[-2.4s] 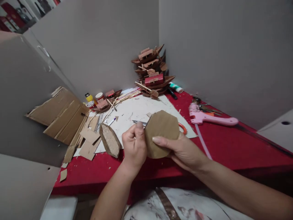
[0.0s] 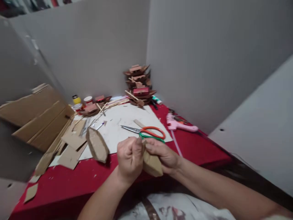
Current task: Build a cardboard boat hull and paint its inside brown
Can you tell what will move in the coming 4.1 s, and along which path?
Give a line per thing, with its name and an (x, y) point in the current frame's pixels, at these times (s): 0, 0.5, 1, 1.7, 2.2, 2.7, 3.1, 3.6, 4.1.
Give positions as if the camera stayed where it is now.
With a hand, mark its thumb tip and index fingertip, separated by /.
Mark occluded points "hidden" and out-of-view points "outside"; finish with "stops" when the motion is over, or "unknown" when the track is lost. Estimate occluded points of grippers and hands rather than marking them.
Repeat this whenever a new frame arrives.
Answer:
octagonal corrugated cardboard piece: (152, 161) (155, 158) (151, 132) (111, 131) (106, 123) (107, 129) (107, 133) (108, 137) (110, 140)
scissors with orange and green handles: (144, 132) (144, 132) (144, 132) (144, 131) (138, 130) (127, 133) (124, 136) (128, 139) (130, 140)
left hand: (140, 139)/(136, 156) (141, 135)/(139, 151) (141, 142)/(148, 121) (109, 122)/(107, 116) (103, 114)/(102, 109) (105, 121)/(105, 120) (105, 122)/(106, 123) (108, 124)/(110, 124) (110, 127)/(111, 125)
right hand: (144, 147)/(141, 151) (151, 139)/(149, 150) (159, 116)/(155, 129) (153, 135)/(151, 130) (139, 137)/(134, 139) (125, 139)/(127, 143) (122, 142)/(127, 146) (125, 144)/(128, 148) (124, 145)/(129, 148)

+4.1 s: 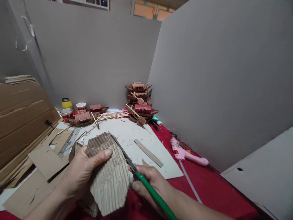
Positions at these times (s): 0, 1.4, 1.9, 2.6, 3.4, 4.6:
octagonal corrugated cardboard piece: (108, 174) (121, 163) (90, 139) (93, 142) (94, 142) (103, 148)
scissors with orange and green handles: (138, 175) (149, 169) (140, 167) (135, 172) (136, 173) (139, 171)
left hand: (111, 151)/(110, 147) (126, 161)/(125, 151) (98, 139)/(91, 129) (103, 142)/(98, 134) (102, 143)/(98, 135) (110, 148)/(108, 138)
right hand: (131, 186)/(132, 187) (139, 182)/(140, 177) (140, 188)/(132, 176) (139, 196)/(132, 183) (137, 195)/(133, 186) (136, 185)/(139, 187)

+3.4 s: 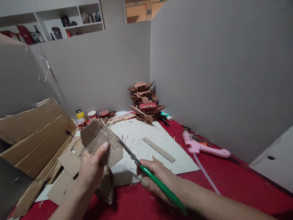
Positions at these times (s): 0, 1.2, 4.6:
octagonal corrugated cardboard piece: (102, 143) (110, 148) hidden
scissors with orange and green handles: (141, 167) (144, 165) (164, 183)
left hand: (108, 143)/(105, 137) (114, 147)/(113, 139) unknown
right hand: (139, 183)/(140, 179) (138, 175)/(147, 180) (163, 201)/(168, 203)

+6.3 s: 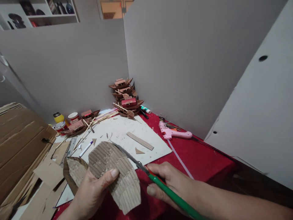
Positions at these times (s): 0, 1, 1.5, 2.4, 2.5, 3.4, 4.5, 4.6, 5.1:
octagonal corrugated cardboard piece: (115, 175) (119, 186) (119, 189) (117, 193) (120, 199) (92, 157) (101, 161) (102, 161) (109, 169)
scissors with orange and green handles: (150, 175) (155, 182) (157, 183) (160, 173) (152, 152) (142, 162) (158, 175) (159, 177) (162, 179)
left hand: (115, 169)/(119, 155) (118, 165)/(118, 164) (119, 168)/(118, 165) (123, 174)/(121, 172) (131, 186)/(130, 182) (104, 158)/(103, 149) (113, 162)/(113, 167) (114, 163)/(114, 167) (121, 171)/(123, 191)
right hand: (146, 191)/(152, 189) (151, 202)/(162, 195) (153, 202)/(165, 193) (153, 191)/(167, 185) (143, 178)/(151, 172) (129, 174)/(136, 175) (155, 199)/(159, 188) (156, 196)/(160, 187) (160, 204)/(165, 188)

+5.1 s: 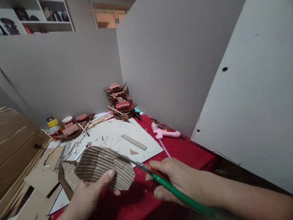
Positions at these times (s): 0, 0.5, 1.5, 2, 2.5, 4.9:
octagonal corrugated cardboard piece: (105, 168) (109, 172) (118, 183) (111, 171) (115, 171) (172, 137)
scissors with orange and green handles: (153, 175) (152, 176) (150, 170) (138, 160) (134, 152) (132, 145)
left hand: (116, 169)/(118, 188) (107, 162)/(105, 156) (115, 170)/(113, 164) (109, 167)/(111, 160) unknown
right hand: (152, 197)/(156, 183) (150, 199)/(158, 182) (149, 189)/(160, 179) (131, 181)/(138, 176) (131, 171)/(134, 169) (179, 140)/(173, 134)

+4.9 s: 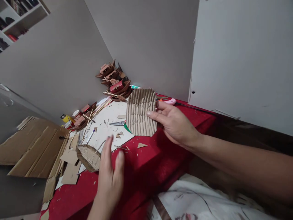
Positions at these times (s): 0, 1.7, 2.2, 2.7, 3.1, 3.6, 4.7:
octagonal corrugated cardboard piece: (141, 112) hidden (135, 117) (111, 126) (104, 127) (109, 135) (107, 134)
unpainted cardboard boat hull: (89, 158) (89, 158) (94, 150) (116, 140) stops

